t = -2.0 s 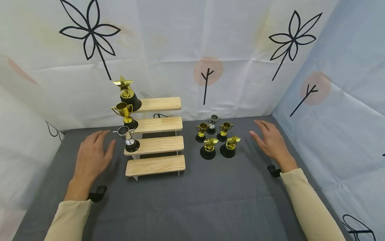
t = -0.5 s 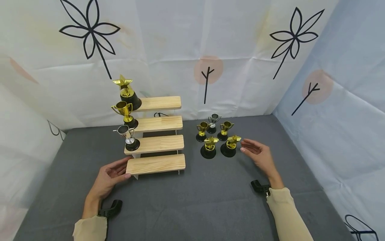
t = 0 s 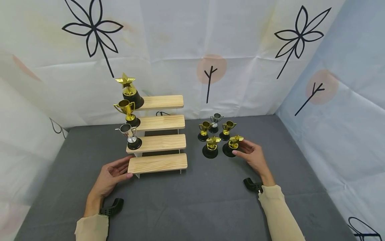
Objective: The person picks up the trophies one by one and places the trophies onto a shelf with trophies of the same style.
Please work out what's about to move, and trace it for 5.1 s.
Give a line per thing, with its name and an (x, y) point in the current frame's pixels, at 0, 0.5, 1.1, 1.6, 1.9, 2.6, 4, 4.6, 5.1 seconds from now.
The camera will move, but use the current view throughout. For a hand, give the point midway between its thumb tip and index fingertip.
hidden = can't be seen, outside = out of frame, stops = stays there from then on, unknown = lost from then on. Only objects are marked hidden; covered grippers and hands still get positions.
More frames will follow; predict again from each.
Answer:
gold star trophy with black base: (233, 146) (233, 146) (233, 147) (232, 147) (233, 147) (234, 146) (235, 117) (215, 102) (198, 93)
right hand: (235, 146) (234, 146) (233, 147) (232, 147) (233, 147) (234, 146) (234, 118) (212, 104) (195, 95)

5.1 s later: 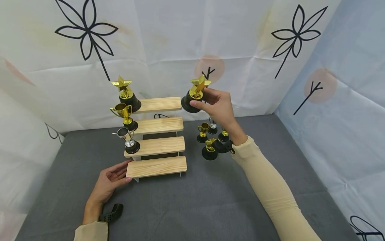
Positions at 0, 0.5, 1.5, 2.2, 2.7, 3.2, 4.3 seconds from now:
gold star trophy with black base: (196, 94) (181, 90) (162, 90) (157, 93) (153, 94) (151, 94) (148, 94)
right hand: (193, 96) (179, 92) (159, 92) (154, 94) (150, 94) (147, 94) (145, 94)

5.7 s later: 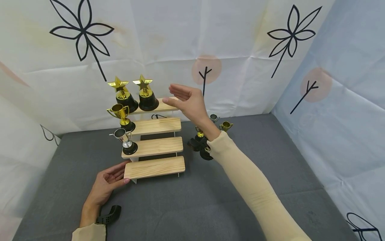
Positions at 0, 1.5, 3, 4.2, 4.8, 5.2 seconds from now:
right hand: (167, 92) (205, 119) (214, 142) (208, 150) stops

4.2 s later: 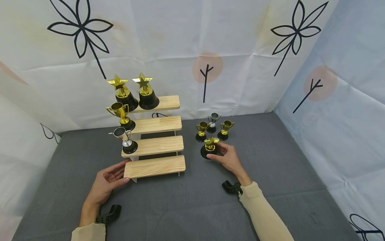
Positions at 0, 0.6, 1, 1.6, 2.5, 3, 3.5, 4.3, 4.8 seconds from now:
gold star trophy with black base: (209, 148) (209, 148) (210, 148) (212, 146) (214, 142) (214, 136) (210, 128) (200, 113) (194, 106)
right hand: (209, 149) (210, 148) (210, 148) (212, 146) (214, 143) (213, 137) (209, 129) (199, 114) (193, 106)

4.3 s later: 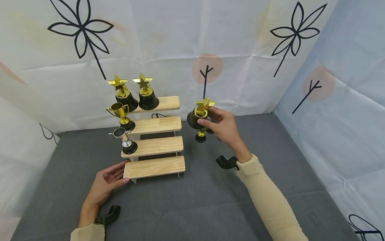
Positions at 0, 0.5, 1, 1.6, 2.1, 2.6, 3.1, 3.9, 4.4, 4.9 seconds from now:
gold star trophy with black base: (200, 114) (194, 107) (189, 101) (182, 97) (176, 94) (173, 94) (169, 94) stops
right hand: (199, 115) (193, 107) (188, 101) (181, 96) (175, 94) (172, 93) (168, 94) (166, 93) stops

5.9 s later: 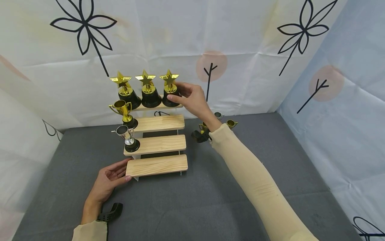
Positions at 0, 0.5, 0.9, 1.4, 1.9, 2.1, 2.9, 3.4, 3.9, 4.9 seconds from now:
right hand: (170, 89) (179, 90) (184, 93) (193, 103) (200, 112) (204, 115) (213, 123) (220, 124) (229, 121) (233, 125)

